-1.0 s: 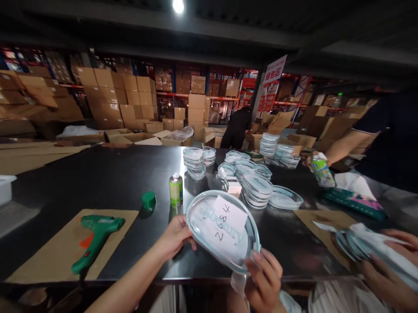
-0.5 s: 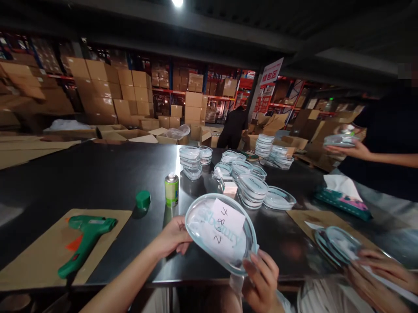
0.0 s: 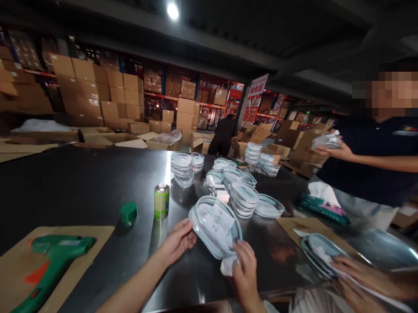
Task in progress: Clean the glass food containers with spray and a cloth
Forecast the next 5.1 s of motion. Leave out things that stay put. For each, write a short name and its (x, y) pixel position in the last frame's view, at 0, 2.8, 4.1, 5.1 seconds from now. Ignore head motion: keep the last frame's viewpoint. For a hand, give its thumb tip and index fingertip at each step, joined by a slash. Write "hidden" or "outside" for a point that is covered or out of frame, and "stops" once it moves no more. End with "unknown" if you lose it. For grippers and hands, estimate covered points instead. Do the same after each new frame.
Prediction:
oval glass container with numbered paper label: (216, 228) (192, 203) stops
white wiping cloth: (229, 264) (218, 217) (216, 220) (214, 219)
left hand: (194, 223)/(194, 225) (200, 212)/(177, 201) (190, 208)/(182, 202) (197, 213)/(180, 200)
right hand: (238, 259)/(230, 249) (215, 213)/(215, 215) (213, 212)/(213, 213) (211, 217)/(214, 216)

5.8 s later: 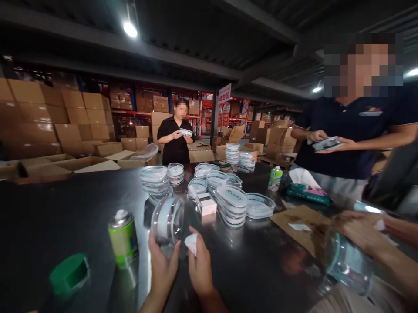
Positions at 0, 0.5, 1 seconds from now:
oval glass container with numbered paper label: (168, 221) (168, 221) (175, 235)
white wiping cloth: (191, 243) (202, 237) (201, 238)
left hand: (180, 239)/(156, 226) (180, 240)/(158, 226) (166, 239)/(160, 231)
right hand: (190, 248)/(188, 230) (196, 238)/(199, 232) (195, 238)/(197, 232)

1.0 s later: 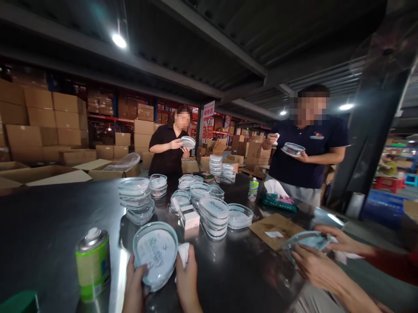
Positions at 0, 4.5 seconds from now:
oval glass container with numbered paper label: (155, 253) (224, 189)
left hand: (144, 259)/(138, 250) (174, 276)/(180, 278)

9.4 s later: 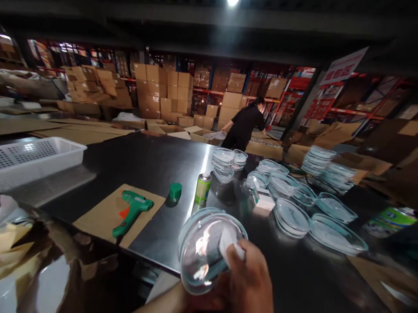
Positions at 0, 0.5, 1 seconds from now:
oval glass container with beauty logo lid: hidden (199, 248) (208, 251)
white wiping cloth: (229, 243) (241, 257) (227, 268)
right hand: (229, 255)/(226, 248) (247, 258)/(244, 251) (237, 267)/(233, 263)

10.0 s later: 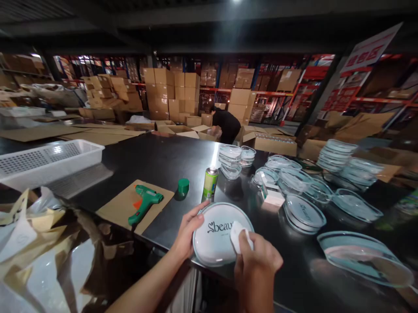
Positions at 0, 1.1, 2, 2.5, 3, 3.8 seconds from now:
oval glass container with beauty logo lid: (222, 233) (228, 239) (234, 242) (231, 241) (236, 241) (228, 225)
white wiping cloth: (239, 237) (230, 238) (221, 227) (247, 238) (221, 236) (277, 278)
left hand: (204, 214)/(209, 203) (202, 216)/(209, 206) (200, 218)/(208, 210) (204, 221)/(210, 210) (206, 219)/(213, 212) (198, 206)/(209, 204)
right hand: (246, 250)/(237, 232) (223, 244)/(215, 229) (231, 234)/(227, 225) (235, 243)/(229, 228) (228, 244)/(221, 232) (273, 295)/(271, 287)

